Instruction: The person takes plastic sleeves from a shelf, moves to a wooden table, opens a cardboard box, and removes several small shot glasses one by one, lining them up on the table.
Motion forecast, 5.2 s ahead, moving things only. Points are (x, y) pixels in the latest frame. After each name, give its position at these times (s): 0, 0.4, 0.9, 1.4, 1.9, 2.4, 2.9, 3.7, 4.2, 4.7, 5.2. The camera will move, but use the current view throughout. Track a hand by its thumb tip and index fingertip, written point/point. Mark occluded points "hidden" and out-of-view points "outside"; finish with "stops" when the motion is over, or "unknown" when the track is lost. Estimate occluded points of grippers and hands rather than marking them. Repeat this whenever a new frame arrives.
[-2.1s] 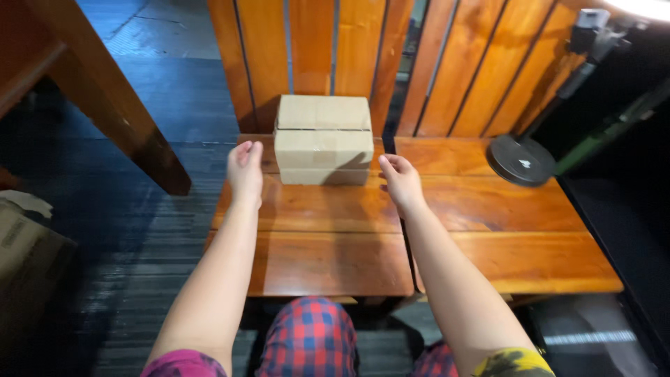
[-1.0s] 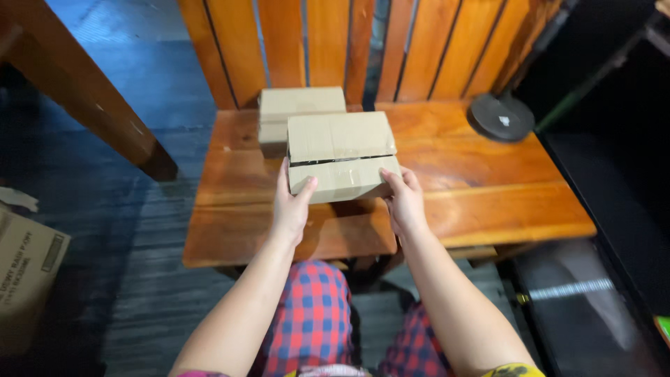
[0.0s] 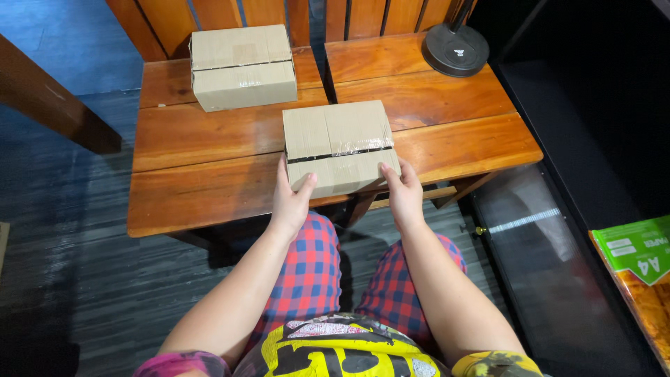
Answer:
left hand: (314, 174)/(283, 153) (309, 167)/(273, 135) (303, 136)/(296, 128) (283, 77)/(277, 69) (300, 102)/(291, 102) (302, 183)/(286, 166) (285, 164)/(277, 156) (301, 182)/(288, 168) (291, 183)/(296, 190) (323, 276)/(319, 279) (350, 273)/(335, 256)
right hand: (385, 165)/(390, 155) (383, 166)/(393, 155) (383, 165)/(393, 156) (383, 167)/(390, 158) (383, 166)/(397, 153) (388, 171)/(400, 157) (388, 172)/(399, 157) (393, 158)/(394, 154) (407, 165)/(394, 170) (383, 228)/(388, 222) (379, 224)/(383, 215)

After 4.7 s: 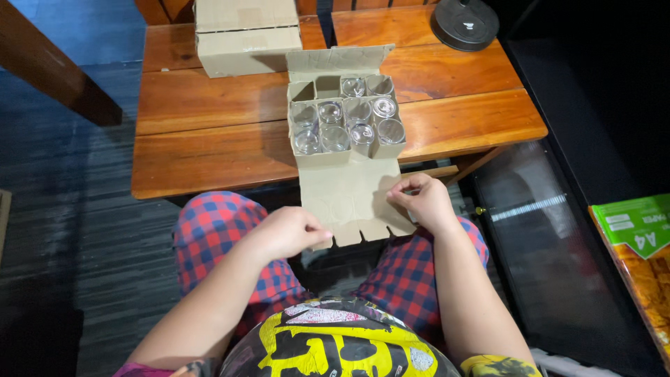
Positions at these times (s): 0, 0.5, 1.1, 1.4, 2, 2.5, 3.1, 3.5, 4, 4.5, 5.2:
clear shot glass: (389, 133) (389, 133) (389, 133) (389, 133) (390, 133) (389, 130) (413, 107) (463, 102) (497, 86) (496, 57) (500, 44)
left hand: (327, 239)/(323, 242) (353, 240)/(339, 225) (368, 203)/(371, 190) (380, 144)/(380, 128) (381, 143)/(377, 127) (381, 144)/(375, 127) (401, 126)/(403, 96) (453, 116)/(456, 90) (492, 100)/(492, 76) (492, 70)/(484, 59) (489, 62)/(487, 52)
right hand: (387, 197)/(392, 191) (383, 194)/(387, 185) (406, 164)/(409, 161) (398, 144)/(407, 124) (393, 147)/(401, 121) (387, 150)/(392, 124) (409, 130)/(418, 99) (448, 126)/(469, 90) (484, 95)/(515, 72) (491, 63)/(512, 47) (489, 53)/(514, 40)

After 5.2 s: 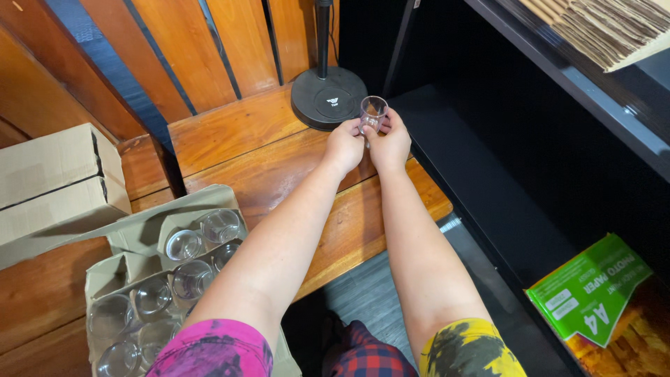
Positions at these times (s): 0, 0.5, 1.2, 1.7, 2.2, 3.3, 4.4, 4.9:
clear shot glass: hidden hidden (187, 336) (190, 329) (196, 318) (190, 328) (297, 259) (343, 180)
left hand: (368, 134)/(364, 122) (380, 162)/(384, 151) (199, 348)/(195, 301) (177, 352)/(175, 323) (181, 334)/(182, 306) (164, 340)/(166, 320) (313, 287)/(286, 236) (350, 203)/(335, 171)
right hand: (363, 127)/(385, 107) (385, 161)/(384, 152) (195, 332)/(194, 309) (202, 351)/(200, 306) (195, 345)/(202, 298) (178, 363)/(194, 309) (295, 284)/(321, 248) (344, 201)/(355, 176)

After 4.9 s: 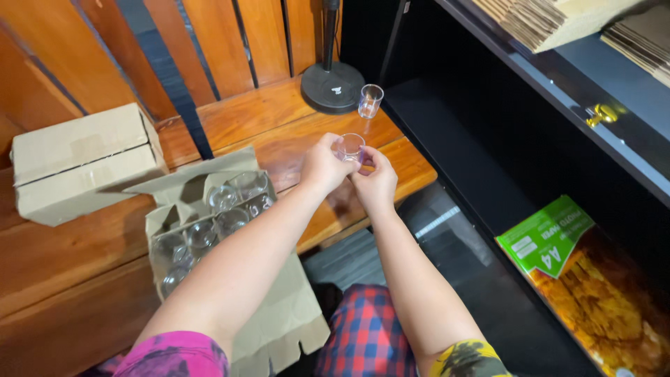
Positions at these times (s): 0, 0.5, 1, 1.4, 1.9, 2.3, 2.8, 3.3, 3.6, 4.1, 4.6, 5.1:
clear shot glass: (351, 150) (352, 118) (352, 112) stops
left hand: (357, 167)/(344, 143) (360, 131)/(346, 114) (363, 123)/(346, 108) (360, 123)/(340, 113) (371, 124)/(354, 118) (368, 142)/(350, 128) (272, 217)/(268, 185) (205, 284)/(201, 253) (197, 283)/(195, 258) (191, 280)/(195, 254) (201, 279)/(194, 250) (201, 277)/(189, 248)
right hand: (352, 166)/(361, 145) (354, 131)/(360, 116) (354, 121)/(363, 110) (355, 120)/(363, 111) (363, 117)/(366, 110) (350, 134)/(356, 125) (271, 209)/(273, 179) (219, 271)/(205, 247) (228, 269)/(218, 246) (230, 267)/(223, 241) (229, 265)/(222, 238) (224, 269)/(222, 235)

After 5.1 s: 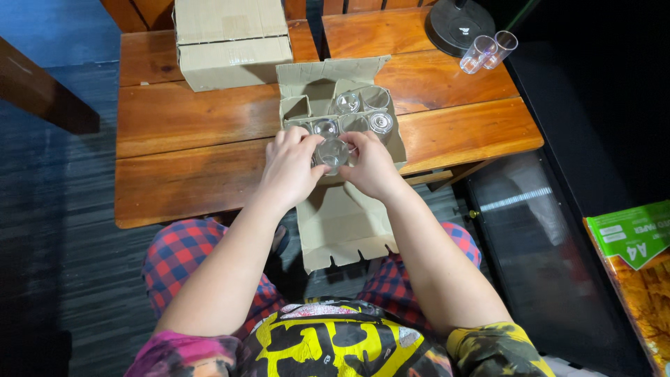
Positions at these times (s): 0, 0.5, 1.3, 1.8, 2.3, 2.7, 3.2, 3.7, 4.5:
clear shot glass: (332, 155) (359, 135) (464, 82) (453, 65) (455, 55) stops
left hand: (325, 170)/(320, 142) (353, 152)/(347, 114) (464, 98)/(463, 63) (455, 79)/(449, 55) (465, 68)/(454, 46) (467, 61)/(456, 40) (464, 60)/(449, 40) (459, 71)/(451, 60) (372, 139)/(375, 124)
right hand: (342, 170)/(344, 141) (350, 155)/(368, 117) (455, 95)/(487, 75) (445, 75)/(467, 59) (453, 65)/(472, 52) (449, 67)/(470, 56) (449, 69)/(473, 59) (440, 80)/(454, 73) (378, 135)/(381, 112)

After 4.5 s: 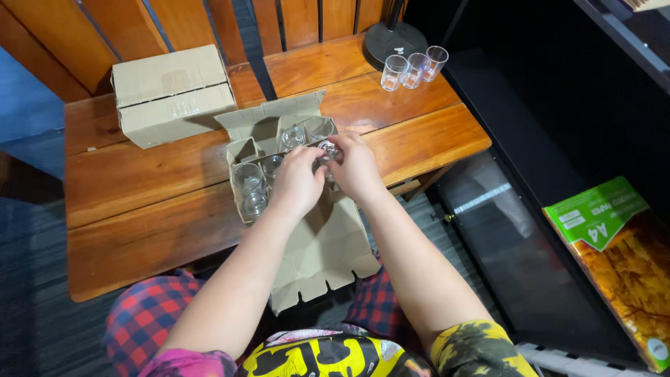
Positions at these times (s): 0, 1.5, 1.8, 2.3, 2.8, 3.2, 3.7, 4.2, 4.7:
clear shot glass: (328, 150) (329, 149) (346, 138) (356, 126) (370, 112) (374, 88) (371, 79) (372, 74) (374, 74)
left hand: (323, 169)/(323, 153) (312, 162)/(312, 153) (324, 152)/(316, 142) (356, 130)/(346, 132) (380, 125)/(363, 107) (377, 104)/(367, 86) (381, 94)/(369, 77) (384, 87)/(371, 77) (386, 91)/(373, 80)
right hand: (330, 163)/(328, 140) (327, 164)/(326, 137) (333, 154)/(341, 125) (356, 142)/(375, 121) (369, 132)/(386, 110) (371, 109)/(384, 88) (367, 93)/(380, 76) (371, 87)/(382, 80) (378, 87)/(387, 78)

